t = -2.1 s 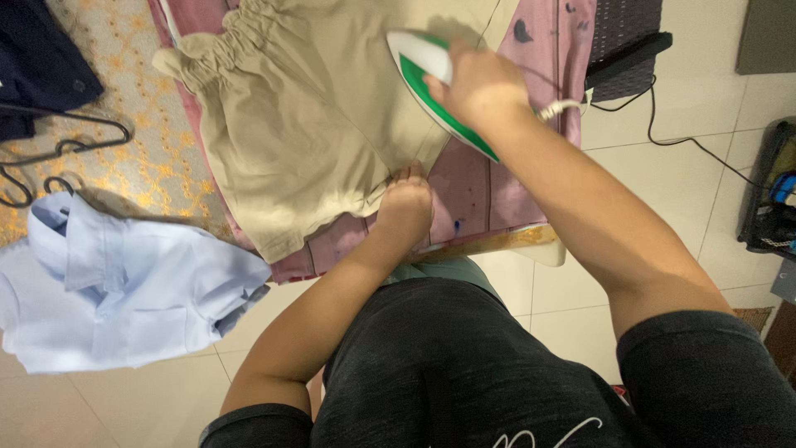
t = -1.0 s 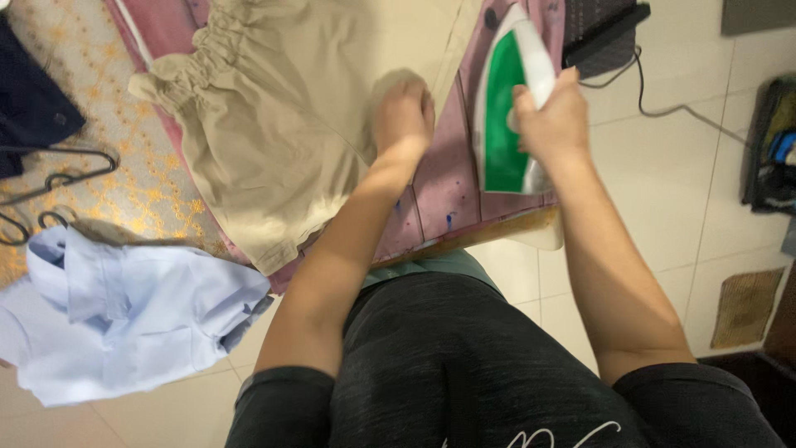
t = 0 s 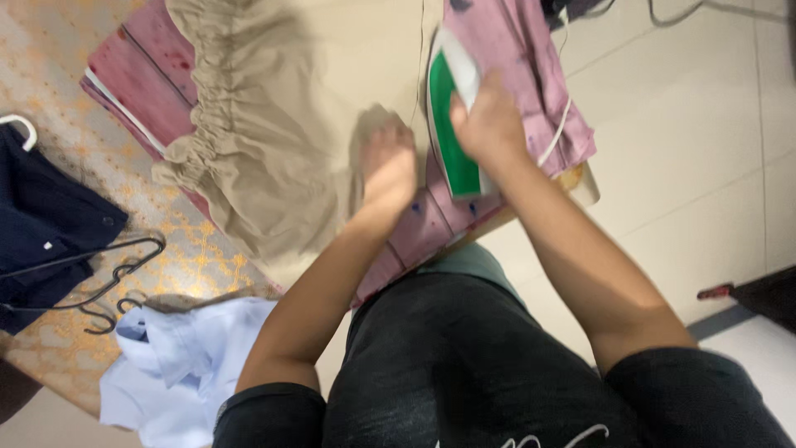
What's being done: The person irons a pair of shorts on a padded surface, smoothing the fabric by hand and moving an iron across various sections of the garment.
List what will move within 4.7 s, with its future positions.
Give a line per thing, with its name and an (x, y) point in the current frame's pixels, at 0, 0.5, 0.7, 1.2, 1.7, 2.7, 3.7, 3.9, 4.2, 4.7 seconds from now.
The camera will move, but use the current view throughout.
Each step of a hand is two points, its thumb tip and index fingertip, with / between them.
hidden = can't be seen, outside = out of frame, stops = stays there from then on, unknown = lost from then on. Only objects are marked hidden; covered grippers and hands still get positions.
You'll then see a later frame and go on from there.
green and white iron: (460, 118) (459, 101) (456, 109) (453, 60) (457, 18) (462, 61) (443, 40) outside (437, 33) (418, 23)
left hand: (415, 150)/(413, 143) (427, 218)/(426, 190) (428, 216)/(428, 189) (431, 213)/(430, 188) (439, 209)/(438, 182) outside (340, 58)/(334, 32) (414, 141)/(412, 105) (425, 184)/(426, 142) (432, 171)/(429, 135)
right hand: (454, 95)/(487, 78) (454, 81)/(483, 70) (451, 85)/(478, 68) (443, 21)/(472, 19) outside (456, 42)/(486, 22) (436, 18)/outside outside (425, 13)/outside outside

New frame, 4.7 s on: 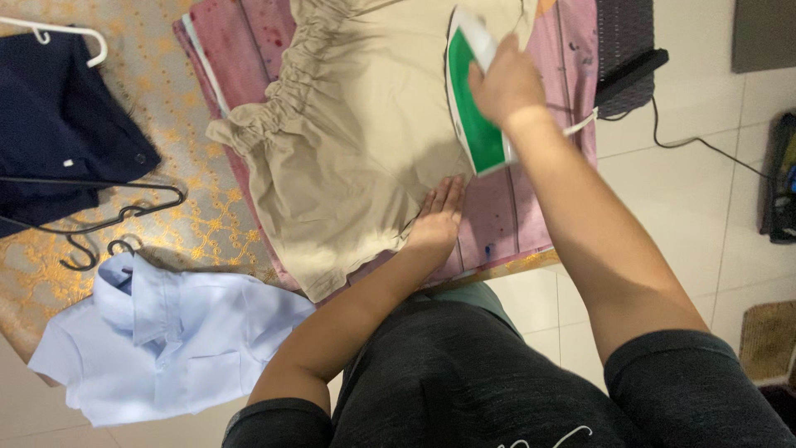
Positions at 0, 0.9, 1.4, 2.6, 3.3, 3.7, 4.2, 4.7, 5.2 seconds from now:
green and white iron: (480, 93) (469, 92) (518, 79) (458, 53) (458, 109) (453, 113) (428, 100) (510, 133) (507, 102)
beige shorts: (361, 131) (361, 131) (369, 100) (352, 94) (360, 106) (358, 110) (360, 117) (371, 111) (368, 115)
left hand: (451, 224)/(458, 191) (406, 179)/(404, 165) (327, 17)/(298, 8) (302, 4)/(288, 5) (308, 8)/(294, 10) (306, 8)/(291, 11) (300, 13)/(285, 13) stops
right hand: (474, 66)/(506, 53) (460, 68)/(492, 54) (497, 80)/(529, 60) (437, 39)/(473, 21) (445, 109)/(477, 95) (436, 115)/(470, 99) (411, 85)/(445, 70) (511, 111)/(545, 107) (514, 78)/(555, 71)

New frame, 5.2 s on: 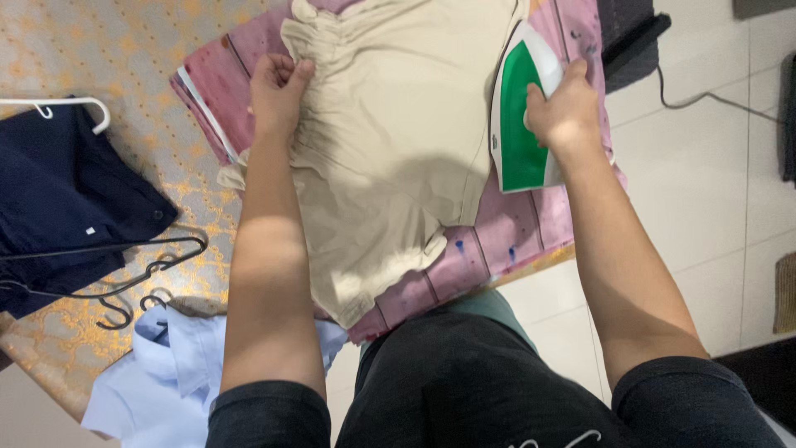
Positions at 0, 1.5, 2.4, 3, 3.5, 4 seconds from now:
green and white iron: (529, 115) (507, 148) (506, 178) (517, 196) (548, 189) (548, 189)
beige shorts: (388, 147) (357, 148) (357, 148) (357, 148) (358, 168) (361, 171)
left hand: (311, 67)/(297, 71) (434, 109)/(414, 59) (436, 107)/(418, 58) (418, 239)/(418, 221) (436, 216)/(434, 200) (355, 295)/(337, 279)
right hand: (532, 90)/(574, 75) (509, 130)/(539, 122) (506, 164)/(535, 155) (512, 175)/(538, 157) (465, 213)/(476, 177) (466, 182)/(472, 177)

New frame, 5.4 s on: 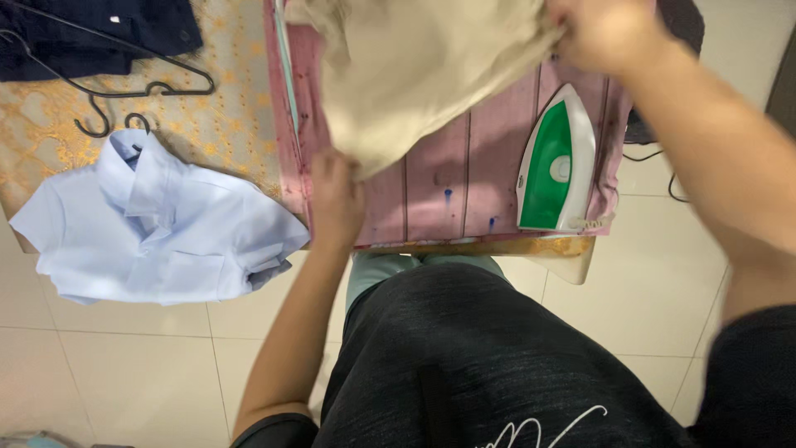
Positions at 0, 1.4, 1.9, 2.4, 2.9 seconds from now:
green and white iron: (557, 164) (545, 147) (473, 142) (378, 126) (357, 87)
beige shorts: (410, 62) (413, 84) (410, 77) (442, 72) (449, 73)
left hand: (352, 181)/(352, 160) (322, 45)/(318, 51) (321, 12)/(290, 4) outside outside

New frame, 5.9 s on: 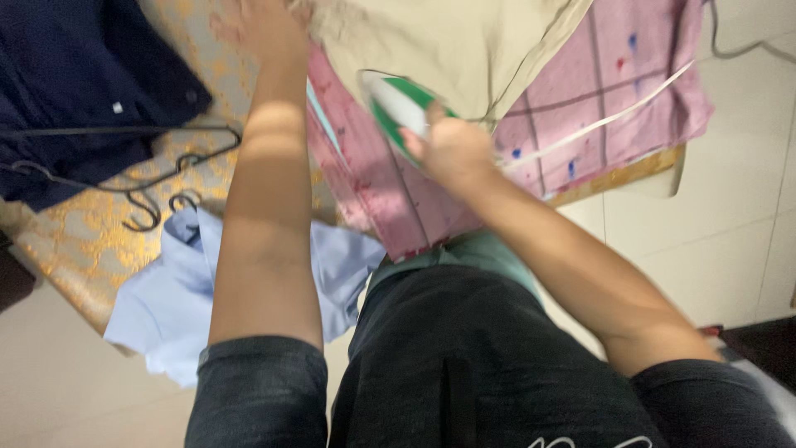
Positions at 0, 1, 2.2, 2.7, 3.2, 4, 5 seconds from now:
green and white iron: (413, 121) (440, 133) (557, 54) (549, 68) (536, 82) (508, 74) (496, 118)
beige shorts: hidden (437, 42) (489, 84) stops
right hand: (404, 132)/(436, 120) (429, 142)/(458, 134) (549, 54)/(579, 27) (539, 65)/(568, 38) (526, 85)/(552, 56) (497, 54)/(522, 35) (501, 103)/(523, 118)

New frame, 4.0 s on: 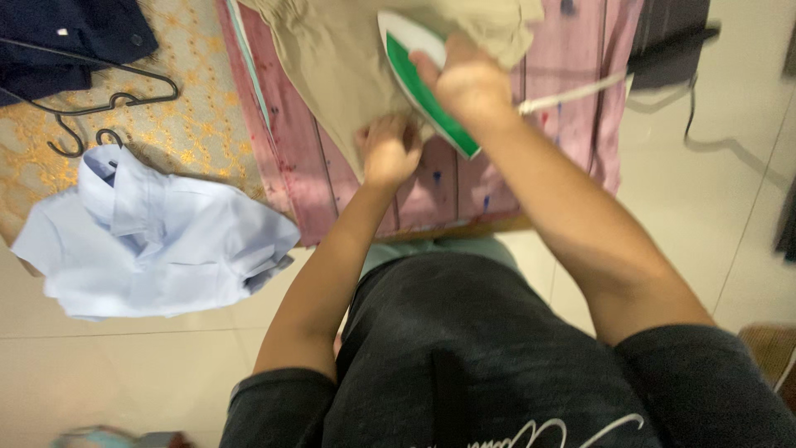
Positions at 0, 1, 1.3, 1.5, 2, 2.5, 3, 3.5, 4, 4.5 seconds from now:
green and white iron: (429, 81) (414, 124) (408, 119) (409, 120) (416, 73) (424, 110) (454, 87) (484, 108) (504, 134) (493, 133)
beige shorts: (363, 60) (363, 60) (363, 60) outside outside outside outside (351, 1) (352, 3) (349, 18)
left hand: (414, 138)/(412, 129) (389, 94)/(387, 93) (355, 130)/(349, 113) (339, 142)/(327, 129) (331, 150)/(332, 145) (334, 152)/(336, 148) (334, 151)/(336, 147) (334, 151)/(337, 147) (398, 113)/(400, 90) (462, 68)/(455, 63)
right hand: (418, 57)/(449, 46) (419, 109)/(441, 130) (416, 90)/(437, 122) (419, 82)/(434, 120) (425, 58)/(439, 90) (439, 82)/(459, 107) (473, 60)/(490, 89) (504, 82)/(522, 110) (521, 108)/(539, 133) (505, 117)/(529, 136)

